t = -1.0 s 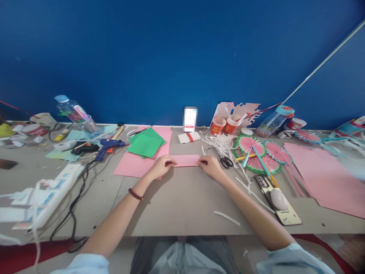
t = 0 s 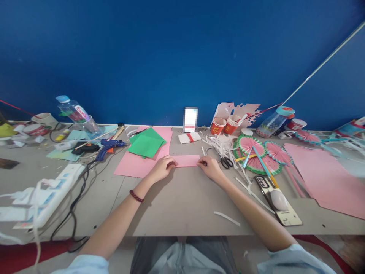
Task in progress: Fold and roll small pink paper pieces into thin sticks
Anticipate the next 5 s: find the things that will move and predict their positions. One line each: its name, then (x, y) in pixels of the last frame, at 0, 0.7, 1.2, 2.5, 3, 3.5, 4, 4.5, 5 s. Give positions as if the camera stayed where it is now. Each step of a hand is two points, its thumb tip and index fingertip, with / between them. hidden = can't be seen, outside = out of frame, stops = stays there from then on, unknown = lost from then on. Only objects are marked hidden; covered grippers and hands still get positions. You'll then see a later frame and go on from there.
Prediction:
left hand: (174, 164)/(177, 167) (177, 165)/(177, 166) (175, 161)/(177, 162) (175, 166)/(176, 166) (175, 166)/(178, 166) (178, 169)/(181, 169) (181, 177)/(185, 167) (182, 177)/(187, 167) (182, 178)/(188, 166)
right hand: (199, 164)/(198, 166) (199, 164)/(197, 165) (198, 163)/(195, 162) (197, 164)/(197, 164) (199, 164)/(197, 165) (199, 171)/(195, 167) (196, 174)/(192, 166) (194, 174)/(190, 166) (194, 175)/(188, 165)

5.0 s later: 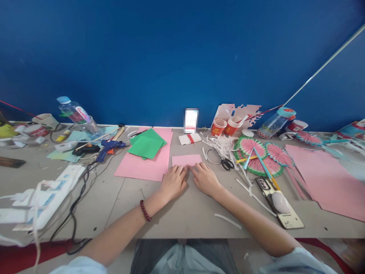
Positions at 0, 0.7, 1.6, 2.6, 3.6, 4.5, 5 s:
left hand: (183, 179)/(189, 167) (181, 170)/(186, 166) (182, 168)/(184, 165) (177, 165)/(176, 163) (178, 167)/(185, 162) (179, 167)/(185, 162) (175, 164)/(181, 164)
right hand: (195, 176)/(189, 166) (196, 173)/(189, 167) (197, 166)/(194, 167) (197, 165)/(195, 166) (196, 173)/(189, 169) (201, 165)/(196, 165) (199, 165)/(196, 164)

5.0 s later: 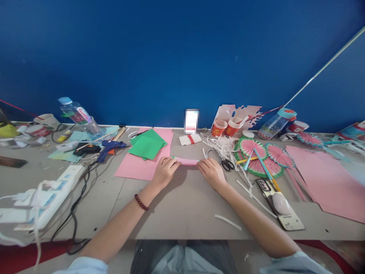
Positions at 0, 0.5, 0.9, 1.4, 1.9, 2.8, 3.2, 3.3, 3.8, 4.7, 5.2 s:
left hand: (175, 165)/(181, 164) (173, 166)/(179, 165) (174, 165)/(176, 166) (171, 164)/(177, 165) (172, 160)/(174, 161) stops

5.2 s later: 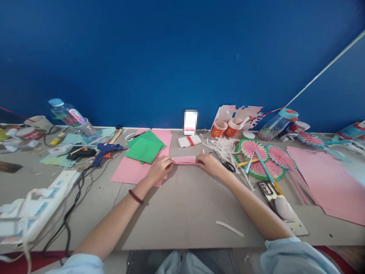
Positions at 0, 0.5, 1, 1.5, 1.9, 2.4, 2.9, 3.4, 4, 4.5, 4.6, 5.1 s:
folded pink paper strip with green ends: (184, 161) (184, 159) (184, 159) (184, 159) (183, 159) (184, 159) (184, 159) (184, 159) (184, 162) (185, 151) (187, 149) (188, 152)
left hand: (173, 163)/(175, 165) (171, 164)/(174, 165) (172, 168)/(175, 171) (180, 175)/(181, 165) (180, 177)/(182, 170) (181, 176)/(184, 166) (173, 166)/(180, 164) (175, 164)/(176, 166) (175, 163)/(179, 162) (186, 172)/(184, 163) (185, 171)/(182, 164) (176, 164)/(179, 162)
right hand: (197, 164)/(196, 164) (198, 160)/(197, 161) (200, 168)/(197, 166) (197, 171)/(192, 164) (192, 175)/(189, 163) (190, 176)/(186, 163) (193, 172)/(187, 163) (195, 168)/(190, 164) (194, 166)/(192, 167) (187, 162)/(186, 161) (187, 163)/(184, 161) (187, 167)/(181, 162)

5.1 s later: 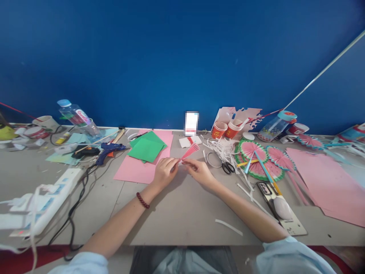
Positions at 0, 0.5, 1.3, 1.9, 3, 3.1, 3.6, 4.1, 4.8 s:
folded pink paper strip with green ends: (189, 152) (188, 157) (187, 154) (186, 158) stops
right hand: (188, 167)/(182, 162) (195, 159)/(191, 158) (198, 157)/(195, 158) (197, 159)/(196, 160) (199, 159)/(196, 161) stops

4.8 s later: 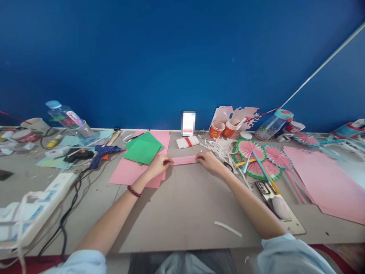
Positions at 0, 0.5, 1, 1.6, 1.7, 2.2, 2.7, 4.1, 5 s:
left hand: (173, 162)/(174, 163) (173, 162)/(174, 163) (172, 162)/(174, 163) (172, 163)/(174, 164) (172, 163)/(174, 164) (174, 164)/(174, 165) (175, 163)/(173, 163) (183, 175)/(181, 165) (185, 175)/(184, 164)
right hand: (199, 159)/(195, 162) (199, 158)/(195, 161) (198, 158)/(194, 160) (199, 158)/(194, 161) (199, 158)/(194, 160) (199, 159)/(194, 161) (198, 159)/(194, 161) (191, 172)/(188, 162) (188, 175)/(185, 162)

